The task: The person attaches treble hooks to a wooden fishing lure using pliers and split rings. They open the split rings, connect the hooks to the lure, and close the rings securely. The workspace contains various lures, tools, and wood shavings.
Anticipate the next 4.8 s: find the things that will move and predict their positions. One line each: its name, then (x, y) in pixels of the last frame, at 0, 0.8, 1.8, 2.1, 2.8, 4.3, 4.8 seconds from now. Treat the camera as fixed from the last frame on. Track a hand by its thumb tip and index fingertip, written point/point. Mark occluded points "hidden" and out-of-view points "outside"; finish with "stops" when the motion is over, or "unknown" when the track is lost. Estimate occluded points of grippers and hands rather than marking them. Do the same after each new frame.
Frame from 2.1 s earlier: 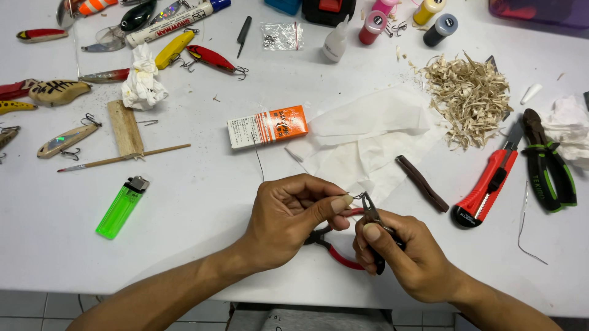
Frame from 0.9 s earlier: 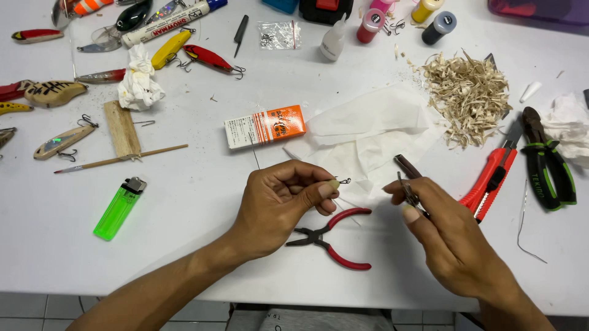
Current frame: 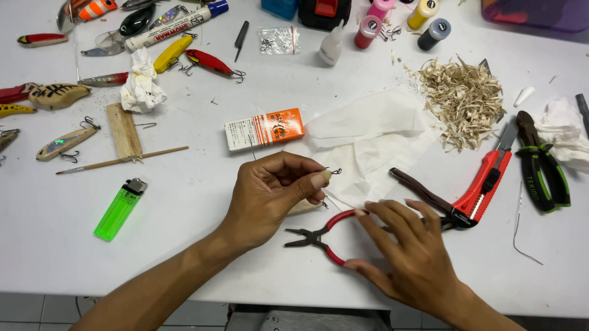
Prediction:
red-handled pliers: (327, 239) (338, 254) (369, 224) (404, 196) (370, 214) (371, 218) (376, 213)
small treble hook: (332, 172) (328, 168) (325, 165) (327, 167) (335, 181) stops
tiny metal split ring: (339, 171) (335, 167) (332, 163) (334, 165) (343, 180) stops
left hand: (323, 180)/(322, 174) (320, 176)/(319, 169) (316, 171)/(315, 165) (319, 176)/(318, 168) (327, 184)/(330, 181) (330, 189)/(331, 183) (333, 189)/(333, 185)
right hand: (343, 263)/(358, 214) (340, 266)/(351, 234) (370, 237)/(397, 205) (421, 221)/(391, 192) (387, 216)/(354, 232) (383, 215)/(357, 237) (373, 220)/(374, 208)

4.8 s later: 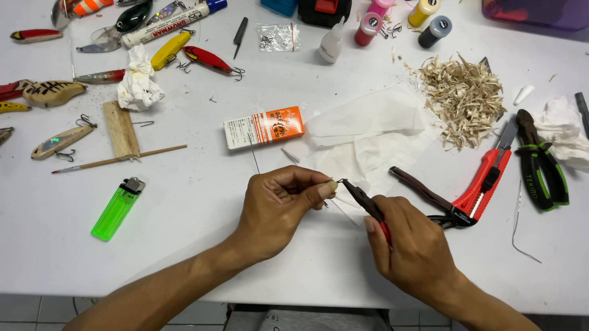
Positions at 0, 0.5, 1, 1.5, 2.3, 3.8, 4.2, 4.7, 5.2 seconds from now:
red-handled pliers: (375, 212) (371, 212) (371, 213) (373, 213) (371, 220) (371, 220) (371, 218) (375, 219) (377, 226)
small treble hook: (336, 182) (336, 183) (336, 182) (338, 185) (337, 185) (339, 184) (339, 184) (342, 186) (346, 193)
tiny metal split ring: (343, 180) (344, 182) (344, 181) (345, 183) (346, 184) (347, 184) (348, 183) (351, 185) (354, 192)
left hand: (331, 188)/(332, 184) (330, 189)/(330, 185) (330, 188)/(330, 183) (332, 191)/(332, 187) (333, 193)/(332, 188) (334, 192)/(332, 187) (337, 192)/(334, 188) (339, 193)/(337, 188) (341, 203)/(339, 194)
right hand: (372, 219)/(373, 207) (381, 216)/(360, 232) (377, 220)/(358, 229) (380, 220)/(362, 227) (381, 220)/(357, 236) (379, 222)/(352, 231) (380, 223)/(354, 230) (382, 222)/(359, 231) (388, 236)/(358, 234)

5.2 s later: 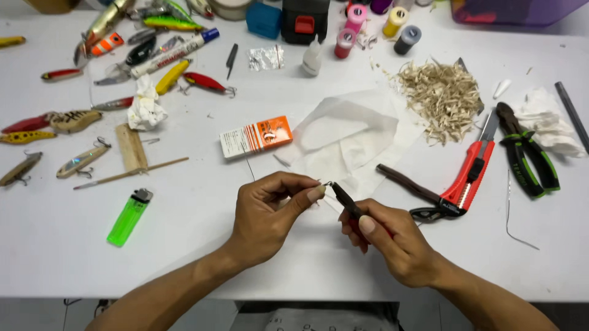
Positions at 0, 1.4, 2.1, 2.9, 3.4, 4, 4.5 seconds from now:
red-handled pliers: (355, 213) (362, 211) (371, 202) (374, 198) (366, 203) (363, 210) (363, 212)
small treble hook: (324, 185) (324, 184) (321, 182) (279, 181) (276, 178) (272, 175) (272, 175)
unpainted wooden lure with tail hook: hidden (285, 204) (285, 204) (285, 204) (285, 204) (292, 205) (299, 197)
tiny metal split ring: (331, 183) (333, 183) (350, 172) (351, 168) (343, 176) (336, 184) (337, 186)
left hand: (320, 194)/(317, 186) (322, 193)/(321, 189) (317, 191)/(317, 186) (273, 180)/(278, 181) (278, 188)/(272, 185) (285, 215)/(269, 211) (299, 209)/(280, 211)
right hand: (364, 220)/(340, 223) (366, 219)/(352, 222) (377, 210)/(364, 216) (377, 205)/(364, 213) (372, 208)/(360, 223) (370, 209)/(357, 233) (370, 211)/(357, 236)

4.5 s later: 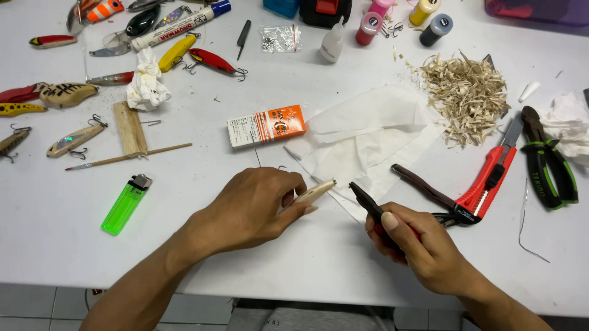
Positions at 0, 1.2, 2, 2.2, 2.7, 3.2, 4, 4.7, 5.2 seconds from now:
black-handled split ring pliers: (443, 218) (443, 218) (443, 218) (443, 218) (443, 218) (443, 218) (443, 218) (421, 236) (411, 227)
red-handled pliers: (377, 214) (369, 222) (371, 230) (371, 226) (370, 234) (369, 232) (347, 239) stops
unpainted wooden lure with tail hook: (311, 195) (324, 178) (311, 200) (308, 195) (301, 199) stops
tiny metal split ring: (351, 185) (338, 197) (336, 212) (337, 205) (337, 214) (336, 212) hidden hidden hidden
left hand: (310, 207)/(289, 208) (326, 193)/(324, 182) (307, 212)/(308, 199) (315, 209)/(305, 195) (341, 226)/(342, 218) (337, 220)/(336, 216) (320, 201)/(324, 190) (323, 204)/(326, 193) (333, 211)/(336, 202)
right hand: (386, 214)/(369, 239) (377, 221)/(368, 250) (374, 229)/(388, 265) (379, 223)/(369, 255) (379, 233)/(369, 262) (382, 234)/(365, 263) (350, 268)/(355, 229) (415, 261)/(424, 215) (447, 235)/(386, 220)

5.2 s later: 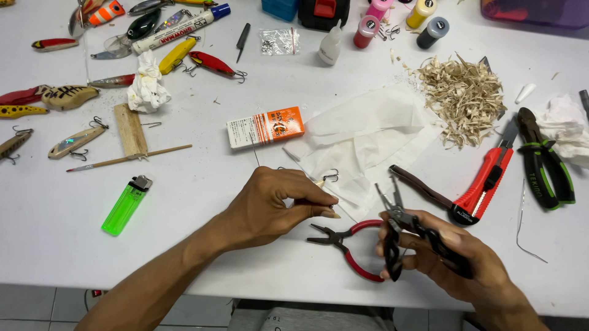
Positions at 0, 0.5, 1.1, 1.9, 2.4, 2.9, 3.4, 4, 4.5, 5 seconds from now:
black-handled split ring pliers: (408, 228) (380, 227) (362, 242) (361, 242) (361, 241) (361, 241) (373, 232) (389, 228) (391, 223) (373, 218)
unpainted wooden lure with tail hook: (313, 188) (313, 188) (313, 188) (313, 188) (313, 188) (313, 188) (313, 188) (318, 215) (330, 186) (333, 186)
tiny metal split ring: hidden hidden (335, 212) (335, 214) (337, 215) (338, 215) (352, 204) (367, 198) (370, 192) (351, 193)
left hand: (332, 213)/(335, 204) (332, 211)/(334, 201) (333, 219)/(339, 209) (335, 221)/(340, 211) (334, 218)/(340, 214) (335, 216)/(338, 213) (326, 206)/(318, 207) (309, 222)/(295, 219) (331, 201)/(325, 196) (341, 200)/(338, 197)
right hand: (444, 236)/(385, 221) (402, 238)/(361, 213) (370, 243)/(343, 258) (366, 244)/(349, 261) (368, 244)/(351, 264) (369, 243)/(354, 265) (379, 234)/(368, 258) (391, 231)/(375, 249) (391, 226)/(375, 245) (371, 227)/(359, 236)

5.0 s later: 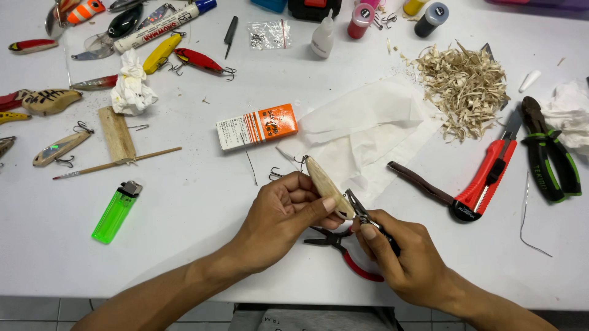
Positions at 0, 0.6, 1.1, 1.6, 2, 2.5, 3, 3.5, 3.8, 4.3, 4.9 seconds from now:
right hand: (368, 228)/(356, 237) (367, 228)/(358, 239) (365, 231)/(353, 226) (365, 231)/(353, 220) (367, 231)/(355, 226) (365, 233)/(352, 222) (366, 234)/(354, 233) (364, 233)/(348, 235) (363, 235)/(349, 236) (359, 236)/(348, 236) (360, 234)/(348, 223)

